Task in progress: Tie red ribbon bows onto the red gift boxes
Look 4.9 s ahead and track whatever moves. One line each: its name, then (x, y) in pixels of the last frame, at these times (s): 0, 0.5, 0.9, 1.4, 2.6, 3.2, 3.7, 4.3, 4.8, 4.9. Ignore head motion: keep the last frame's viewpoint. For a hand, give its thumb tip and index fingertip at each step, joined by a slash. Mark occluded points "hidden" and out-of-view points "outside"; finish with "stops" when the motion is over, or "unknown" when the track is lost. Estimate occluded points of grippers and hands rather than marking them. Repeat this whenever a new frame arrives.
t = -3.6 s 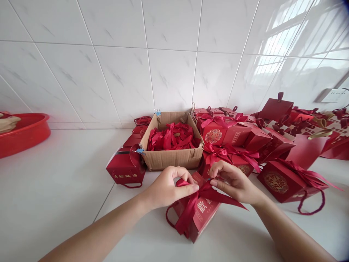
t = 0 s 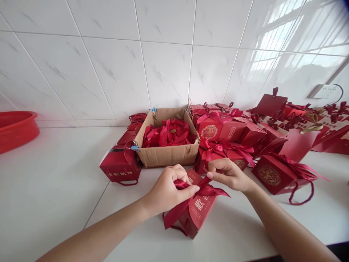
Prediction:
red gift box: (194, 208) (194, 203) (191, 206) (193, 206) (204, 219) (240, 144) (244, 143) stops
red ribbon bow: (200, 189) (192, 190) (187, 193) (188, 192) (209, 186) (238, 126) (241, 126) stops
left hand: (198, 187)/(183, 192) (189, 168)/(182, 188) (192, 176)/(179, 186) (187, 179)/(175, 186) (180, 167)/(183, 176) stops
right hand: (208, 176)/(219, 182) (202, 184)/(198, 176) (196, 193)/(196, 195) (197, 194)/(197, 196) (214, 224)/(257, 190) (233, 150)/(265, 135) (230, 154)/(261, 144) (229, 155)/(260, 144) (230, 156)/(266, 144) (230, 157)/(269, 144)

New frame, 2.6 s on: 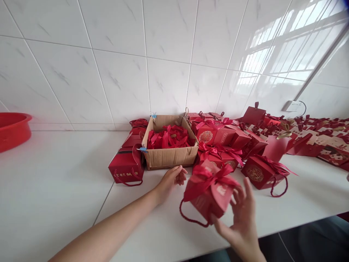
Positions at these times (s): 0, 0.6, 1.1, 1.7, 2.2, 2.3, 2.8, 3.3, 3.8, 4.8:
red gift box: (210, 193) (232, 145) (235, 145) (234, 144) (235, 144) (236, 144) (237, 142) (235, 141) (227, 136) (227, 136)
red ribbon bow: (210, 177) (229, 131) (232, 131) (231, 132) (232, 131) (232, 131) (234, 129) (233, 130) (231, 130) hidden
left hand: (183, 166)/(186, 174) (184, 167)/(185, 175) (183, 165)/(184, 173) (183, 165)/(185, 173) (183, 166)/(185, 173) (183, 165)/(185, 173) (183, 166)/(185, 173) (183, 166)/(184, 174) (183, 168)/(184, 175) (121, 158)/(108, 151)
right hand: (215, 209)/(245, 179) (226, 152)/(251, 139) (224, 155)/(248, 146) (223, 156)/(247, 146) (224, 156)/(252, 145) (224, 157)/(253, 146) (225, 157)/(250, 145) (224, 158)/(243, 145) (222, 162)/(243, 148) (183, 187)/(177, 176)

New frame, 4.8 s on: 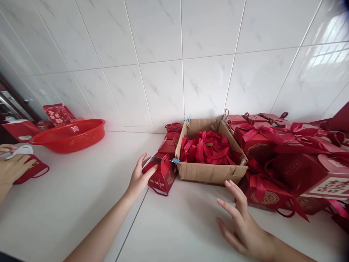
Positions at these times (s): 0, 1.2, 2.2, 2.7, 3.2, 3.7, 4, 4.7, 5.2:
red gift box: (160, 173) (143, 203) (215, 218) (219, 223) (229, 229) (206, 211) (206, 212) (204, 215) (205, 216)
red satin ribbon: hidden hidden hidden hidden hidden (300, 203) (269, 221) (260, 218) (259, 219)
left hand: (156, 163)/(147, 152) (145, 170)/(146, 174) (191, 186)/(205, 191) (200, 201)/(203, 190) outside/(261, 224) (230, 233)/(204, 204) (231, 229)/(211, 203) (213, 201)/(212, 199) (214, 198)/(213, 202)
right hand: (224, 215)/(216, 201) (215, 230)/(214, 198) (208, 164)/(203, 161) unknown

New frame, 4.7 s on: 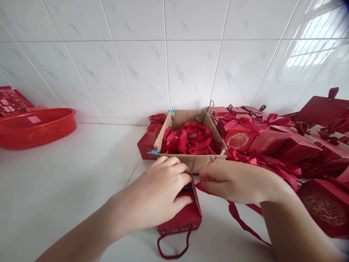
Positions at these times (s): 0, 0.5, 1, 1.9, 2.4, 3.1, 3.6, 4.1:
red satin ribbon: (233, 207) (232, 208) (231, 206) (206, 194) (203, 197) (199, 200) (199, 202) (204, 209)
left hand: (190, 194)/(189, 192) (190, 191)/(190, 195) (189, 188)/(191, 194) (175, 166)/(165, 181) (164, 197)/(141, 209) (159, 178)/(140, 186) (155, 178)/(139, 187) (157, 172)/(146, 182)
right hand: (208, 184)/(220, 191) (206, 185)/(218, 192) (206, 183)/(218, 190) (193, 165)/(195, 174) unknown

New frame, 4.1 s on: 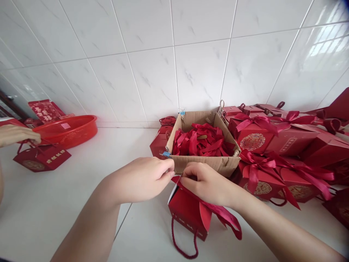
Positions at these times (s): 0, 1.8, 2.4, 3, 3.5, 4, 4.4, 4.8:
red gift box: (190, 207) (179, 204) (179, 204) (179, 204) (180, 205) (177, 208) (165, 217) (189, 225)
red satin ribbon: (217, 210) (154, 174) (162, 182) (184, 182) (186, 184) (184, 187) (176, 189) (195, 196)
right hand: (187, 182)/(195, 189) (213, 175)/(220, 186) (227, 144)/(218, 151) (209, 199)/(215, 202) (214, 187)/(227, 197) (206, 182)/(232, 199) (254, 130)/(269, 163) (263, 115)/(256, 132)

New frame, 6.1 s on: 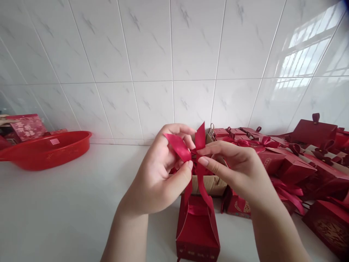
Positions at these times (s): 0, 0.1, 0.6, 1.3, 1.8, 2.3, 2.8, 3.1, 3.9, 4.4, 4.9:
red satin ribbon: (198, 178) (194, 183) (198, 176) (187, 172) (186, 174) (185, 173) (185, 173) (189, 180) (218, 190) (218, 189) (221, 193)
left hand: (195, 160)/(195, 137) (198, 161)/(190, 128) (197, 147)/(174, 104) (192, 140)/(188, 144) (189, 141)/(186, 142) (188, 138)/(185, 140) (187, 138)/(185, 139) (207, 147)/(201, 137) (211, 156)/(208, 159) (200, 157)/(201, 174) (198, 158)/(193, 173)
right hand: (201, 161)/(197, 156) (196, 162)/(192, 157) (197, 161)/(194, 158) (217, 156)/(215, 150) (222, 153)/(223, 145) (224, 152)/(225, 146) (222, 151)/(223, 146) (212, 154)/(212, 141) (213, 155)/(210, 153) (223, 161)/(207, 169) (221, 163)/(203, 171)

